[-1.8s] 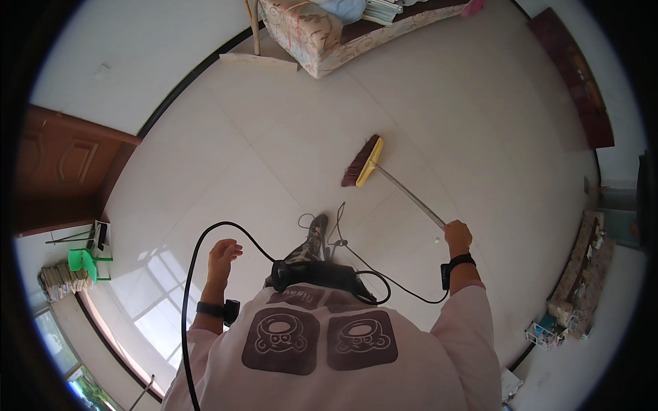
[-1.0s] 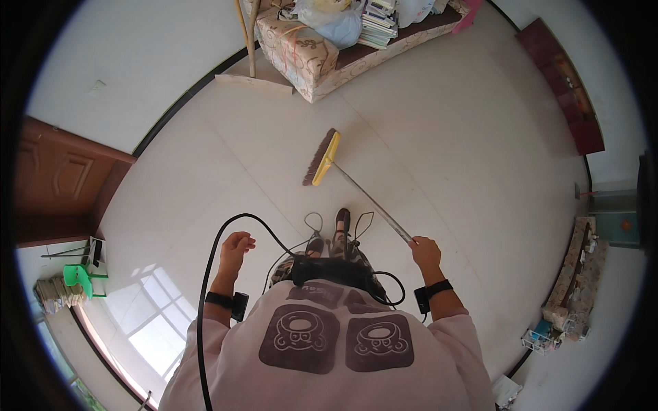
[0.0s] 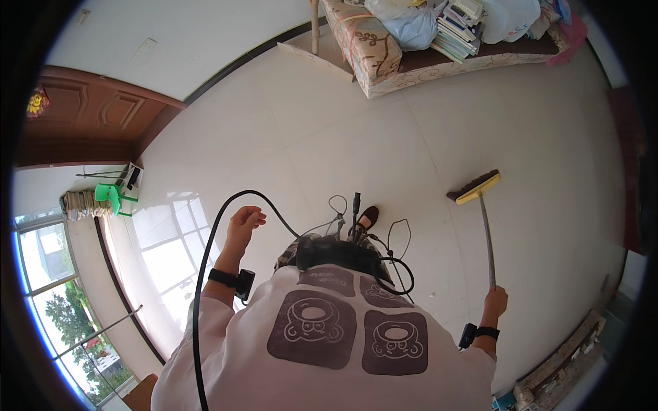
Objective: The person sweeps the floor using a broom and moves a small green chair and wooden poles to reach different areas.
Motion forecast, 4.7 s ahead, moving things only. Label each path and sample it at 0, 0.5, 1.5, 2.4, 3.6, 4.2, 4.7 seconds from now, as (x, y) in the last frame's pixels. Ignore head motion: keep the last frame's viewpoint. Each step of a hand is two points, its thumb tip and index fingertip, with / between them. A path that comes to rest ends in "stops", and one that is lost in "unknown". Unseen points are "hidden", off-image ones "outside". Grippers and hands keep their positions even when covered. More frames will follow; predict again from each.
broom with yellow head and metal handle: (486, 226) (452, 196) (309, 205) (447, 174) (295, 232) (410, 153) (474, 185)
left hand: (256, 213)/(260, 210) (252, 213)/(256, 211) (245, 267)/(247, 264) (249, 208)/(253, 205) (245, 323)/(247, 319) (227, 255)/(229, 251) (232, 227)/(236, 223)
right hand: (493, 289)/(493, 291) (492, 269)/(494, 266) (360, 197)/(364, 196) (502, 231)/(506, 230) (347, 221)/(351, 217) (462, 200)/(465, 202) (494, 256)/(494, 258)

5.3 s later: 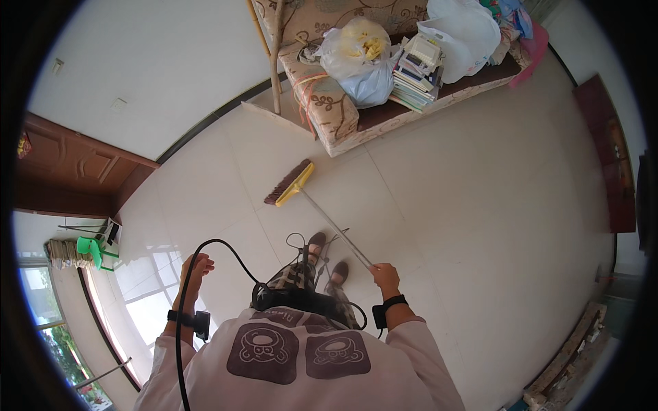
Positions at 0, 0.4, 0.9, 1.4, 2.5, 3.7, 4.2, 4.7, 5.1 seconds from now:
broom with yellow head and metal handle: (329, 220) (350, 221) (438, 186) (401, 192) (387, 211) (456, 197) (424, 225) (432, 250) (382, 219)
left hand: (205, 261)/(208, 259) (207, 247)/(210, 246) (212, 235)/(214, 233) (207, 223)/(210, 222) (233, 216)/(236, 216) (221, 230)/(223, 229) (225, 221)/(229, 220) (240, 223)/(244, 224) (235, 216)/(239, 214)
right hand: (372, 271)/(374, 270) (380, 282)/(380, 282) (442, 234)/(443, 241) (414, 255)/(416, 256) (407, 281)/(412, 277) (471, 260)/(473, 264) (442, 277)/(447, 281) (436, 318)/(436, 322) (404, 268)/(408, 270)

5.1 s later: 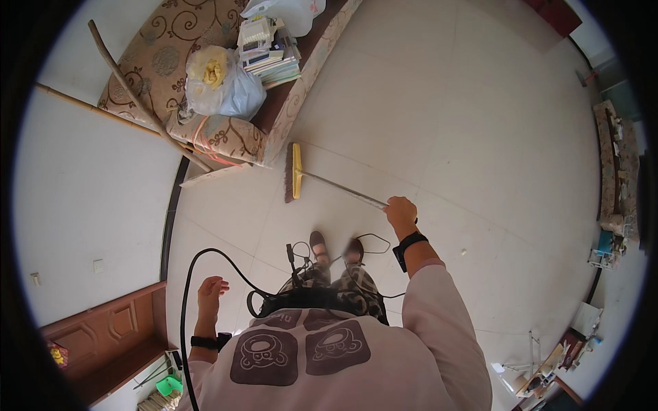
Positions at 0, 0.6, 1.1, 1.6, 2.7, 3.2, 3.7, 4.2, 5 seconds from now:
broom with yellow head and metal handle: (337, 186) (432, 174) (369, 222) (457, 206) (445, 271) (356, 334) (342, 322) (439, 250) (340, 307)
left hand: (219, 283)/(222, 279) (233, 282)/(237, 279) (233, 275)/(236, 271) (242, 275)/(246, 272) (337, 169)/(340, 169) (399, 149)/(399, 153) (405, 134)/(404, 138) (394, 121)/(392, 125) (438, 142)/(434, 146)
right hand: (389, 210)/(395, 208) (472, 231)/(476, 235) (421, 266)/(425, 267) (485, 269)/(489, 271) (414, 345)/(416, 345) (299, 379)/(301, 379) (306, 338)/(304, 343) (401, 259)/(400, 258) (292, 297)/(292, 300)

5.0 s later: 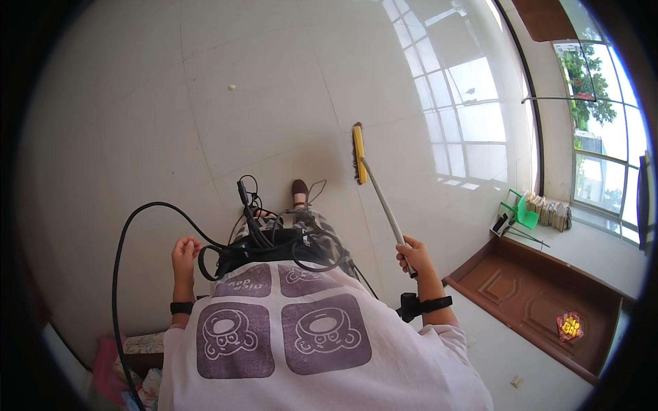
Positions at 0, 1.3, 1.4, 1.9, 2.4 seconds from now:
broom with yellow head and metal handle: (379, 195) (367, 152) (387, 148) (323, 109) (346, 63)
left hand: (191, 241)/(196, 239) (190, 224)/(192, 221) (195, 216)/(197, 213) (202, 183)/(205, 181) (206, 143)/(210, 141)
right hand: (398, 247)/(400, 237) (393, 198)/(390, 188) (407, 187)/(405, 181) (343, 139)/(343, 138) (393, 102)/(388, 100)

